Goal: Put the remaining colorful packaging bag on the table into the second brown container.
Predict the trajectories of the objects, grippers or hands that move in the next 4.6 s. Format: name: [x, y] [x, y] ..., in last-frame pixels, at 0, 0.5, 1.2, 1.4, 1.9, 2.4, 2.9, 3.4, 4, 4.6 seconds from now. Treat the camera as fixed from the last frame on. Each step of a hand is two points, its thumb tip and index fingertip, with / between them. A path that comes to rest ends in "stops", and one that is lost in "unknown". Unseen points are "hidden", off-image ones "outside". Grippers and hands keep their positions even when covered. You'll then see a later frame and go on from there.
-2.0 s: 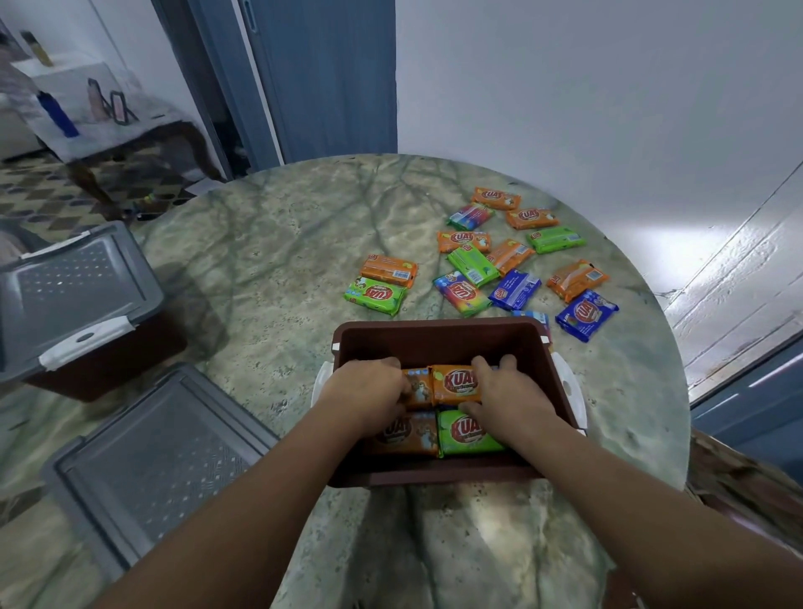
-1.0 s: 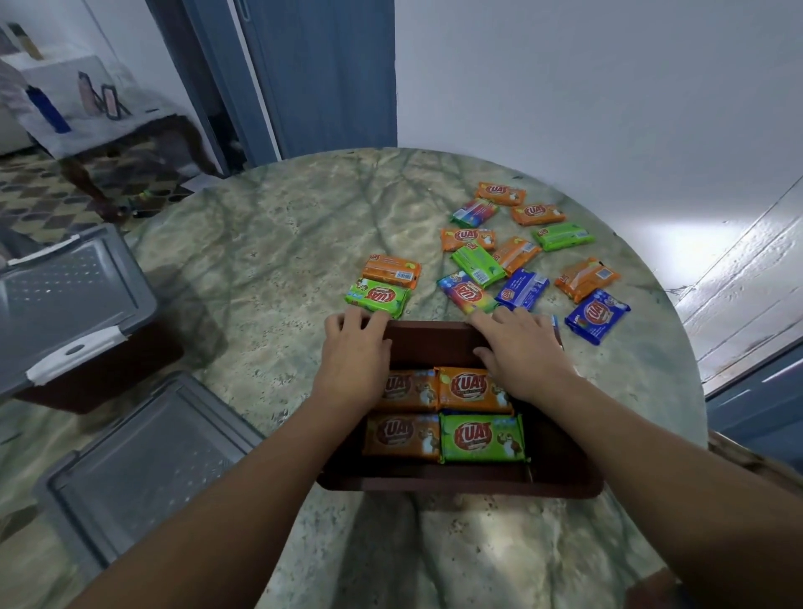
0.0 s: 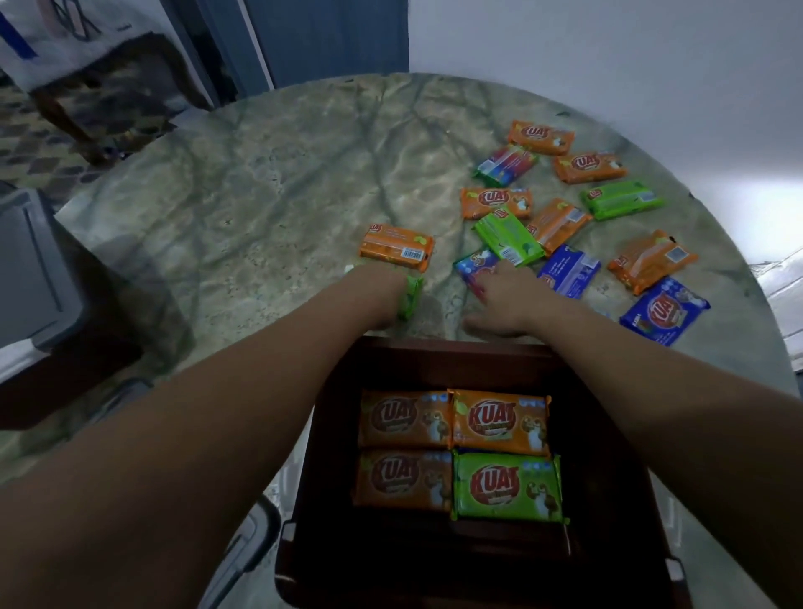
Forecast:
green snack packet: [395, 295] [404, 305] [428, 254] [433, 305] [422, 452] [433, 437] [415, 430] [414, 462] [408, 442] [417, 436]
rainbow snack packet: [481, 274] [472, 290] [492, 268] [502, 310] [502, 442] [505, 444] [502, 440] [501, 442] [502, 445] [494, 436]
left hand: [392, 306]/[395, 289] [397, 325]/[404, 282] [442, 300]/[410, 239] [446, 359]/[416, 278] [453, 535]/[400, 460] [461, 487]/[437, 454] [406, 441]/[379, 439] [398, 477]/[428, 419] [408, 505]/[413, 418] [419, 515]/[432, 431]
right hand: [461, 322]/[483, 289] [484, 322]/[480, 276] [475, 316]/[504, 246] [490, 372]/[517, 295] [519, 502]/[511, 421] [521, 499]/[520, 424] [517, 498]/[514, 406] [517, 504]/[512, 406] [512, 506]/[510, 406] [503, 468]/[522, 425]

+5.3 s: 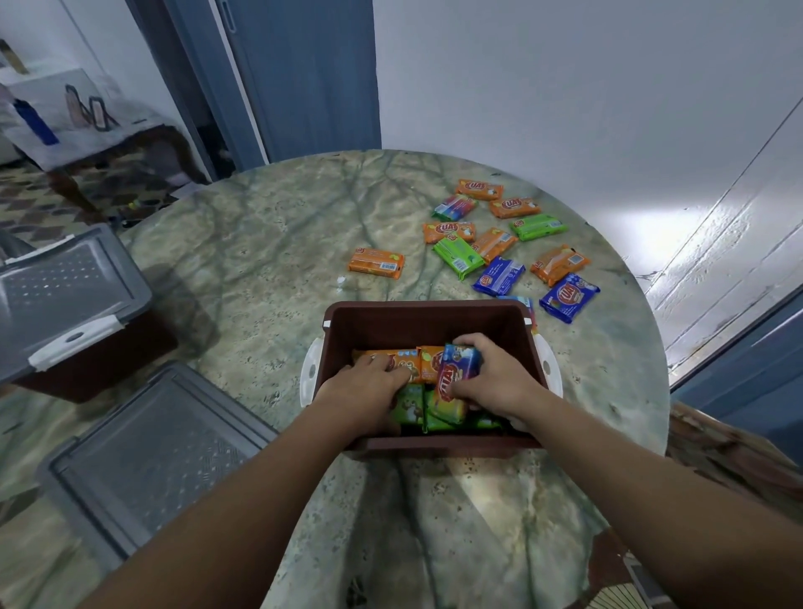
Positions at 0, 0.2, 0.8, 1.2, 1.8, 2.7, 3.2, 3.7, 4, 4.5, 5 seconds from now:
rainbow snack packet: [453, 379] [451, 386] [451, 404] [453, 404] [452, 404] [460, 392] stops
orange snack packet: [376, 262] [376, 262] [376, 262] [376, 262] [376, 262] [376, 262] [376, 262] [387, 263] [386, 264] [401, 277] [409, 251]
green snack packet: [459, 255] [459, 255] [459, 255] [459, 255] [459, 255] [459, 255] [459, 255] [454, 249] [451, 250] [440, 273] [450, 245]
left hand: [401, 427]/[406, 373] [401, 425]/[407, 372] [401, 426]/[407, 372] [399, 426]/[406, 373] [403, 422]/[407, 372] [375, 305]/[375, 290] [394, 290]/[379, 297] [382, 269]/[382, 249] [377, 279]/[378, 246] [402, 294]/[392, 263] [409, 271]/[392, 238]
right hand: [445, 394]/[451, 346] [448, 386]/[478, 354] [446, 428]/[445, 363] [449, 425]/[450, 367] [438, 419]/[442, 372] [450, 307]/[447, 290] [430, 278]/[450, 299] [446, 276]/[455, 260] [444, 274]/[451, 245] [440, 294]/[455, 259] [432, 260]/[453, 230]

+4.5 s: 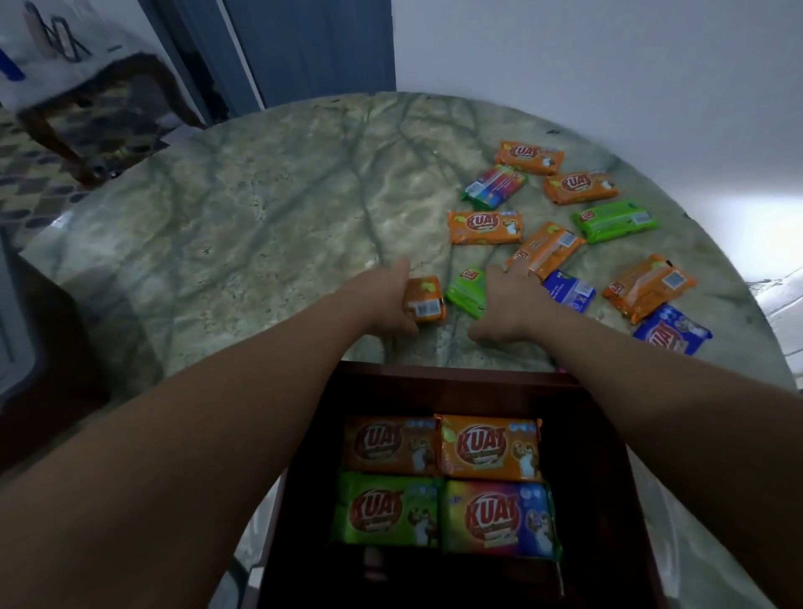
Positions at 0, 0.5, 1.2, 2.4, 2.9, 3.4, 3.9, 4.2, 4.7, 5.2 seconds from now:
orange snack packet: [415, 300] [427, 297] [406, 447] [411, 444] [411, 444] [407, 446] [408, 445] [408, 441] [409, 439] [509, 461]
green snack packet: [470, 291] [496, 287] [487, 451] [486, 450] [485, 451] [489, 443] [492, 450] [489, 445] [485, 446] [630, 508]
left hand: [416, 331]/[403, 283] [426, 338]/[399, 279] [410, 484]/[400, 419] [405, 436]/[423, 392] [406, 466]/[406, 432] [409, 472]/[403, 438] [409, 471]/[402, 432] [399, 468]/[409, 426] [402, 467]/[407, 427] [384, 403]/[333, 349]
right hand: [470, 332]/[494, 275] [466, 330]/[502, 264] [483, 498]/[476, 405] [481, 498]/[477, 409] [476, 500]/[475, 418] [478, 432]/[474, 408] [475, 440]/[481, 418] [482, 492]/[473, 415] [482, 487]/[465, 397] [502, 413]/[518, 357]

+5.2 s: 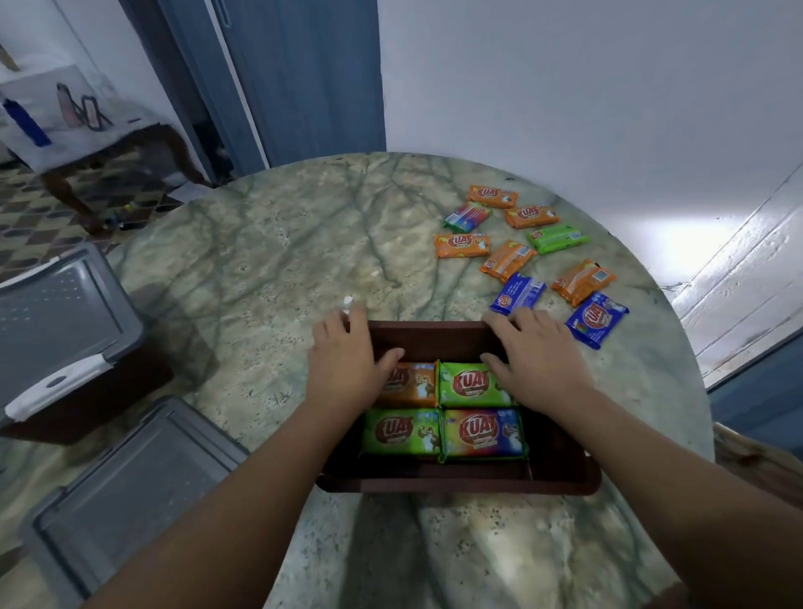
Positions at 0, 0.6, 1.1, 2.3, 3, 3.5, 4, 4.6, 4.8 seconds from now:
open brown plastic container: [454, 408] [548, 433] stops
rainbow snack packet: [547, 326] [547, 326] [547, 326] [525, 346] [514, 291] [495, 397] [494, 433] [506, 425] [500, 427]
blue snack packet: [596, 319] [596, 319] [596, 319] [584, 336] [576, 288] [568, 398] [571, 457] [575, 463] [575, 464]
left hand: [398, 349]/[360, 315] [482, 344]/[461, 316] [519, 313]/[497, 309] [522, 344]/[532, 323] [537, 308]/[519, 261] [510, 428]/[515, 363] [487, 457]/[506, 398] [511, 424]/[508, 408] [506, 416]/[512, 399]
right hand: [479, 350]/[488, 314] [588, 373]/[593, 345] [611, 335]/[608, 360] [600, 345]/[583, 314] [553, 307]/[576, 288] [548, 432]/[553, 363] [559, 489]/[552, 408] [560, 489]/[556, 414] [559, 494]/[555, 415]

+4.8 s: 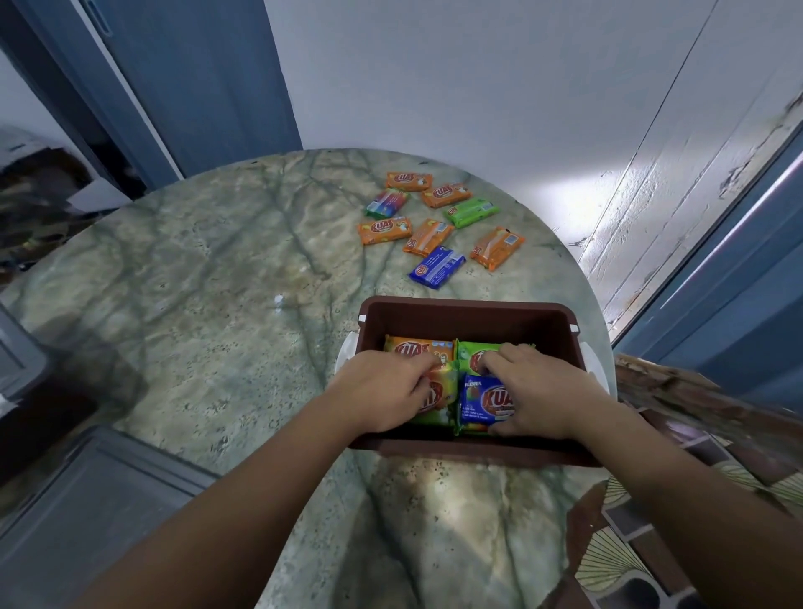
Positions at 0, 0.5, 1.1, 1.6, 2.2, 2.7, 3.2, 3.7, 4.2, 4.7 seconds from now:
open brown plastic container: [472, 380] [472, 380] [472, 380] [472, 380] [472, 380] [469, 379] [458, 350] [451, 332] [458, 332] [458, 332]
rainbow snack packet: [435, 389] [434, 390] [426, 392] [424, 399] [427, 399] [409, 370] stops
blue snack packet: [489, 401] [489, 406] [489, 406] [488, 405] [493, 406] [482, 353] stops
left hand: [430, 374]/[436, 359] [443, 397]/[428, 379] [420, 374]/[408, 347] [411, 413]/[402, 361] [453, 412]/[433, 356] [383, 310]/[372, 311] [363, 296]/[357, 297] [358, 312]/[351, 278] [442, 238]/[434, 239] [453, 278]/[430, 244]
right hand: [486, 433]/[476, 366] [486, 437]/[473, 371] [485, 436]/[473, 369] [486, 435]/[470, 366] [477, 389]/[485, 355] [546, 320]/[553, 306] [519, 289]/[521, 278] [499, 276]/[508, 264] [492, 240]/[485, 248] [510, 262]/[475, 237]

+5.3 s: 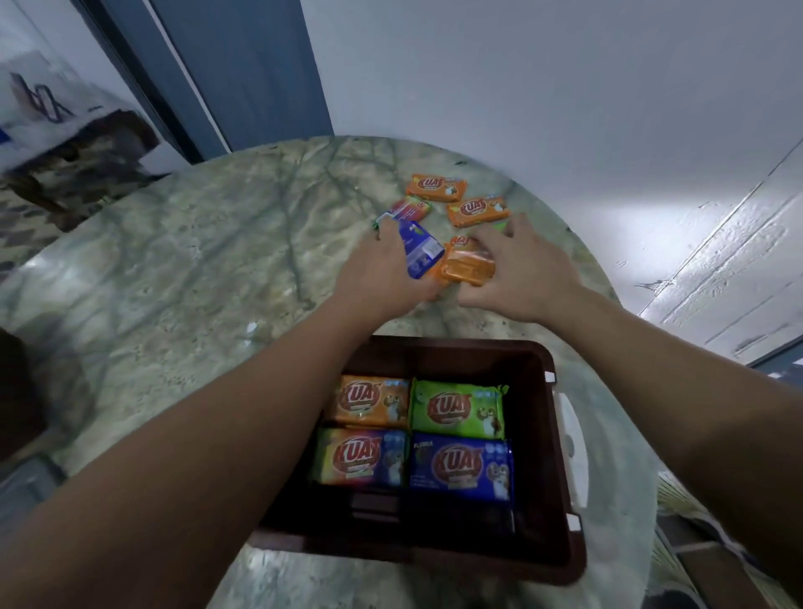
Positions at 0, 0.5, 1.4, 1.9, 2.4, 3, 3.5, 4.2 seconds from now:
open brown plastic container: [420, 458] [420, 458] [420, 458] [420, 458] [420, 458] [420, 458] [429, 424] [439, 388]
blue snack packet: [417, 246] [382, 375] [393, 385] [392, 391] [393, 391] [387, 379] stops
orange snack packet: [468, 260] [447, 379] [457, 392] [459, 387] [455, 395] [460, 376] stops
left hand: [442, 278]/[391, 232] [376, 428]/[362, 355] [381, 414]/[385, 352] [379, 423]/[384, 373] [380, 425]/[384, 376] [375, 399]/[346, 344] [366, 342]/[349, 329] [374, 318]/[358, 304]
right hand: [454, 291]/[467, 241] [435, 432]/[442, 357] [438, 433]/[441, 363] [449, 383]/[449, 370] [431, 439]/[434, 373] [467, 376]/[480, 332] [478, 341]/[475, 317] [451, 308]/[470, 299]

